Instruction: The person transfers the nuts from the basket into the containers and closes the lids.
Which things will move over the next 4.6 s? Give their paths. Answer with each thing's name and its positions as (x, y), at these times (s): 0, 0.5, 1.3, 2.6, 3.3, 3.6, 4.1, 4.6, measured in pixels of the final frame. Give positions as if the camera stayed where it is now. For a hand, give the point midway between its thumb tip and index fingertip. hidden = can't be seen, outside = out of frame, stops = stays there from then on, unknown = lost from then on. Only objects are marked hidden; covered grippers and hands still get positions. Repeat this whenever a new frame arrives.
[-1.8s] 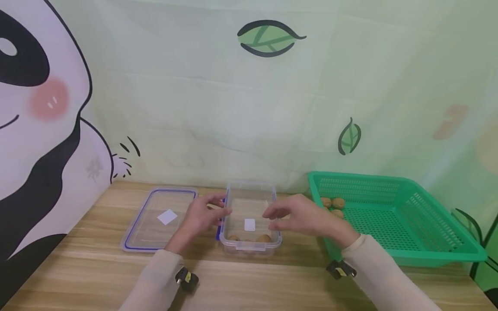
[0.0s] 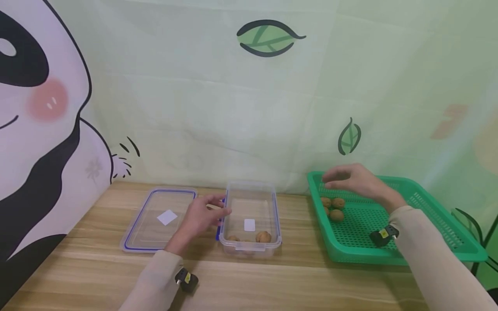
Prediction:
brown walnut: (336, 215) (336, 215) (336, 215) (337, 208) (330, 183) (322, 177) (304, 175) (278, 189)
right hand: (315, 180) (323, 184) (327, 200) (326, 200) (321, 180) (315, 174) (300, 172) (276, 186)

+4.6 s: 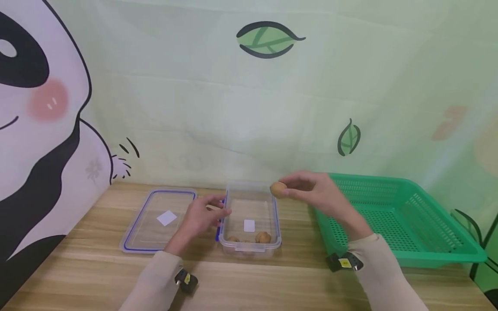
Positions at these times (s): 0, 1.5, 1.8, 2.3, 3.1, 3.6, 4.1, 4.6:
brown walnut: (278, 189) (238, 230) stops
right hand: (276, 186) (235, 222) (235, 224) (234, 224) (237, 220) (244, 209) (273, 180) (300, 167)

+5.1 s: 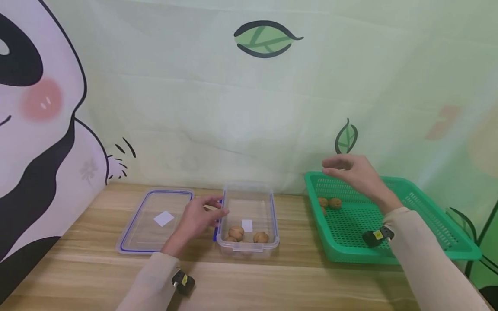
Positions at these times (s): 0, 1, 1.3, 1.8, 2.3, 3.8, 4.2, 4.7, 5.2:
brown walnut: (335, 203) (335, 203) (335, 203) (335, 203) (337, 206) (331, 181) (324, 177) (309, 179) (290, 194)
right hand: (314, 166) (325, 185) (324, 189) (325, 195) (324, 200) (321, 177) (315, 172) (302, 174) (284, 189)

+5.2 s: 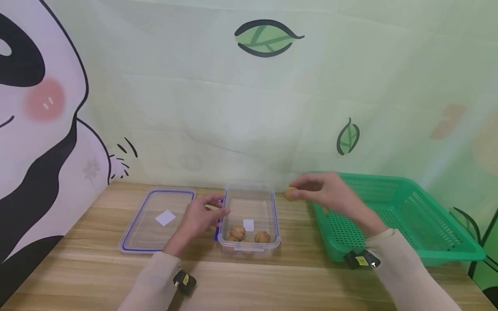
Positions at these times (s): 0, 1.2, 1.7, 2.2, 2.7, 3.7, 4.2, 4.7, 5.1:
brown walnut: (291, 194) (264, 232) (262, 234) (262, 232) stops
right hand: (285, 189) (258, 224) (256, 230) (257, 229) (259, 223) (293, 187) (307, 181) stops

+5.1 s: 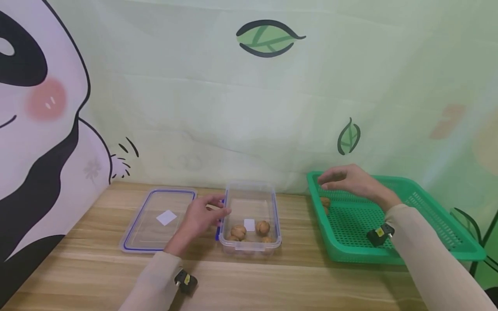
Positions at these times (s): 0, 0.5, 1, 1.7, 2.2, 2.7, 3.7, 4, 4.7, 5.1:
brown walnut: (325, 202) (325, 202) (325, 202) (325, 202) (329, 206) (330, 206) (326, 176) (320, 170) (299, 181) (286, 189)
right hand: (312, 181) (313, 187) (316, 190) (315, 196) (318, 199) (317, 200) (315, 172) (311, 167) (294, 175) (281, 184)

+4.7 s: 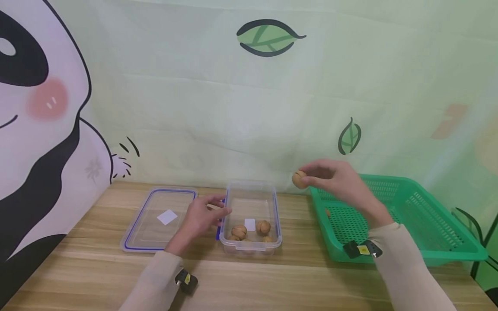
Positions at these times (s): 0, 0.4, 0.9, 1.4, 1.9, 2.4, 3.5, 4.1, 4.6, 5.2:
brown walnut: (300, 180) (286, 188) (275, 198) (265, 209) (259, 223) (252, 232) stops
right hand: (294, 175) (281, 183) (271, 191) (260, 202) (254, 215) (247, 224) (247, 224) (250, 220) (257, 206) (287, 181)

